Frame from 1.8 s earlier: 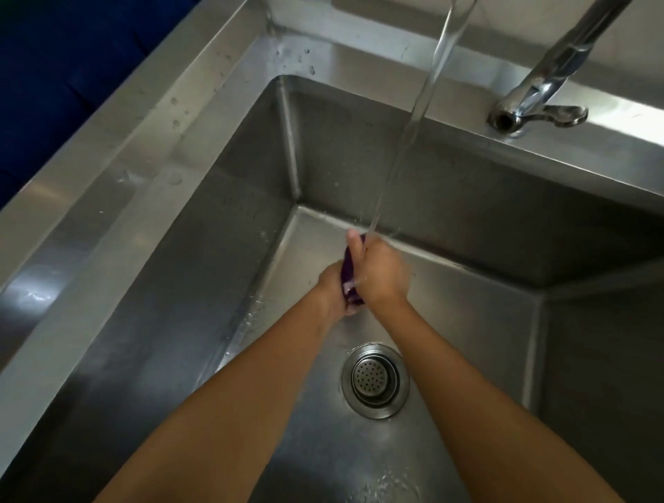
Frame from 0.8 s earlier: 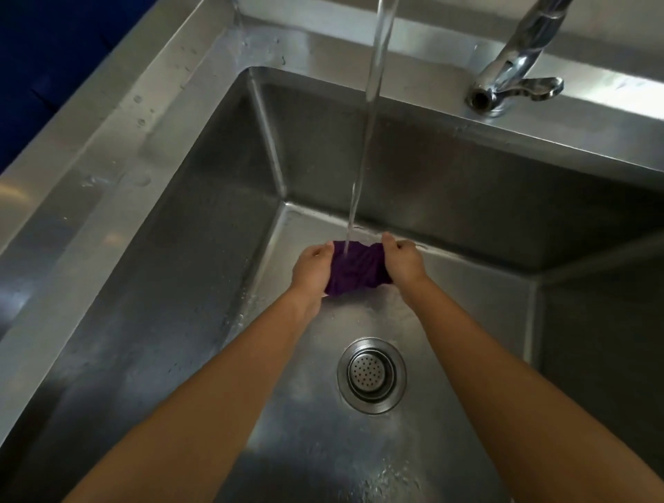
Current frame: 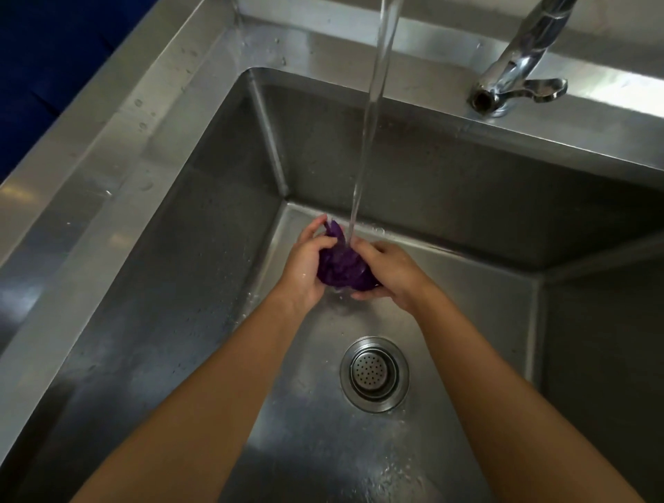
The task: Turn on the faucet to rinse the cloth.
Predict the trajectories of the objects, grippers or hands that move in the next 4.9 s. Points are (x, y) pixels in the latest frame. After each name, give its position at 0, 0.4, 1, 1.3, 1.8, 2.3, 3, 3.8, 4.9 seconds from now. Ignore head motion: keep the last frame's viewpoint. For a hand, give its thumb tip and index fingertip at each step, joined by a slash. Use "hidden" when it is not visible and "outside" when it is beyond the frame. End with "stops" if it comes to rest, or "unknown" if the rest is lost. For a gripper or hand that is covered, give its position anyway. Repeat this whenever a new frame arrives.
purple cloth: (343, 263) (347, 274) (334, 255) (351, 262) (355, 255) (336, 283) (344, 273) (333, 255) (347, 278)
left hand: (335, 237)/(339, 222) (337, 234)/(357, 254) (329, 236)/(345, 247) (336, 237)/(355, 248) (330, 230)/(345, 254) (331, 234)/(345, 255) (351, 238)/(359, 254) (332, 240)/(356, 250) (346, 244)/(359, 263)
right hand: (345, 238)/(345, 255) (352, 219)/(355, 239) (322, 242)/(337, 246) (368, 207)/(368, 227) (374, 211)/(376, 225) (335, 229)/(342, 243) (357, 214)/(357, 232) (322, 240)/(333, 235) (356, 230)/(349, 249)

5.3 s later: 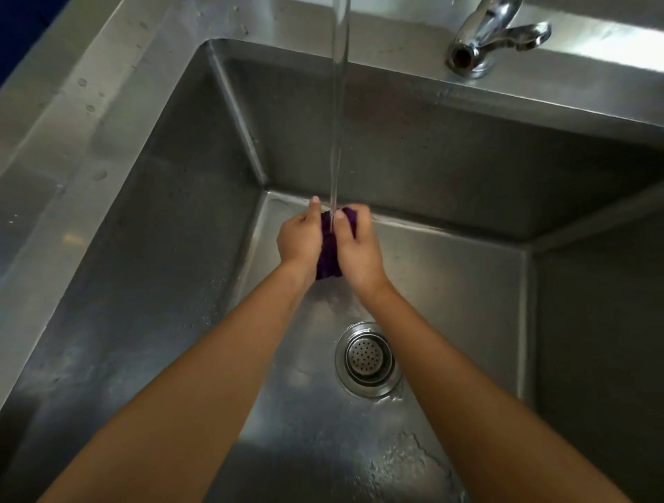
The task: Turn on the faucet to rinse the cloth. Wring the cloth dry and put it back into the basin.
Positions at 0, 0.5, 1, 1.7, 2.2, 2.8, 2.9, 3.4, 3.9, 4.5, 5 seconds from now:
purple cloth: (330, 247) (344, 252) (326, 253) (341, 237) (343, 228) (368, 221) (380, 224) (375, 230) (372, 258) (379, 250) (390, 254)
chrome faucet handle: (524, 36) (524, 36) (524, 36) (527, 37) (510, 66) (512, 71) stops
left hand: (315, 196)/(329, 226) (321, 215)/(335, 238) (323, 205)/(338, 229) (342, 194)/(361, 211) (344, 179)/(361, 199) (360, 191)/(389, 200) (370, 199)/(397, 211) (363, 198)/(380, 230) (346, 212)/(368, 256) (362, 221)/(381, 236) (368, 191)/(377, 226)
right hand: (336, 211)/(336, 216) (344, 202)/(339, 224) (338, 250)/(325, 222) outside/(470, 57) (531, 35)/(474, 75) (375, 200)/(388, 182) (362, 218)/(380, 199) (380, 231)/(371, 236) (388, 230)/(375, 256) (386, 228)/(381, 219) (405, 210)/(393, 245)

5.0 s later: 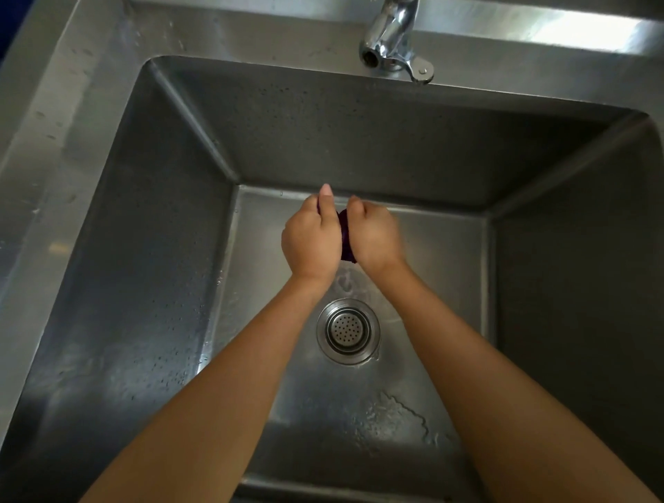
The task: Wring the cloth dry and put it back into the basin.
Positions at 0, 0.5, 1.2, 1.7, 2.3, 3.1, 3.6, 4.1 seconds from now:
purple cloth: (345, 236) (335, 229) (355, 231) (363, 230) (355, 223) (376, 223) (413, 219) outside
left hand: (318, 183)/(331, 212) (330, 199)/(343, 217) (332, 178)/(337, 214) (346, 177)/(343, 212) (322, 192)/(346, 223) (319, 227)/(311, 223) (412, 214)/(369, 154) outside
right hand: (356, 195)/(347, 228) (316, 224)/(315, 196) (375, 185)/(356, 223) (375, 202)/(361, 225) (372, 186)/(364, 213) (451, 146)/(424, 199) (508, 128)/(419, 168) outside

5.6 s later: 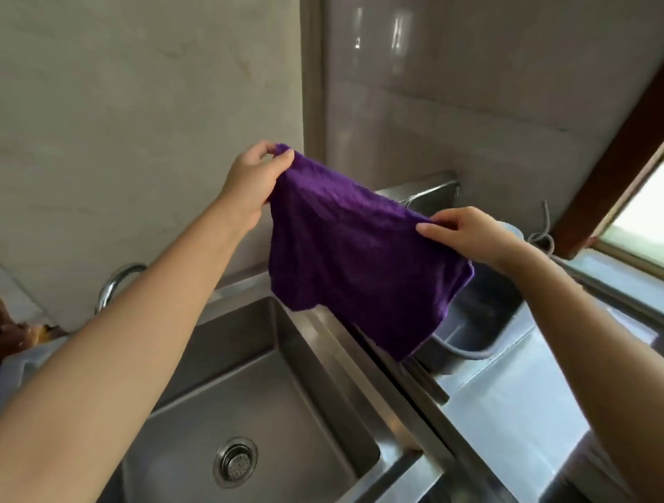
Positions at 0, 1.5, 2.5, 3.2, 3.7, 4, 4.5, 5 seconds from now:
purple cloth: (361, 254) (432, 266) (425, 208) (426, 221) (430, 285) (425, 296) (401, 297) (396, 299)
left hand: (292, 152)/(291, 155) (444, 185)/(457, 176) (389, 121)/(400, 112) (395, 179)/(396, 173) (415, 290)/(417, 284) (407, 290)/(407, 289) (366, 271)/(366, 278) (368, 267)/(368, 273)
right hand: (416, 226)/(422, 242) (451, 170)/(455, 175) (486, 127)/(477, 106) (465, 171)/(459, 172) (464, 273)/(461, 270) (447, 277)/(444, 277) (416, 273)/(418, 261) (413, 284)/(415, 276)

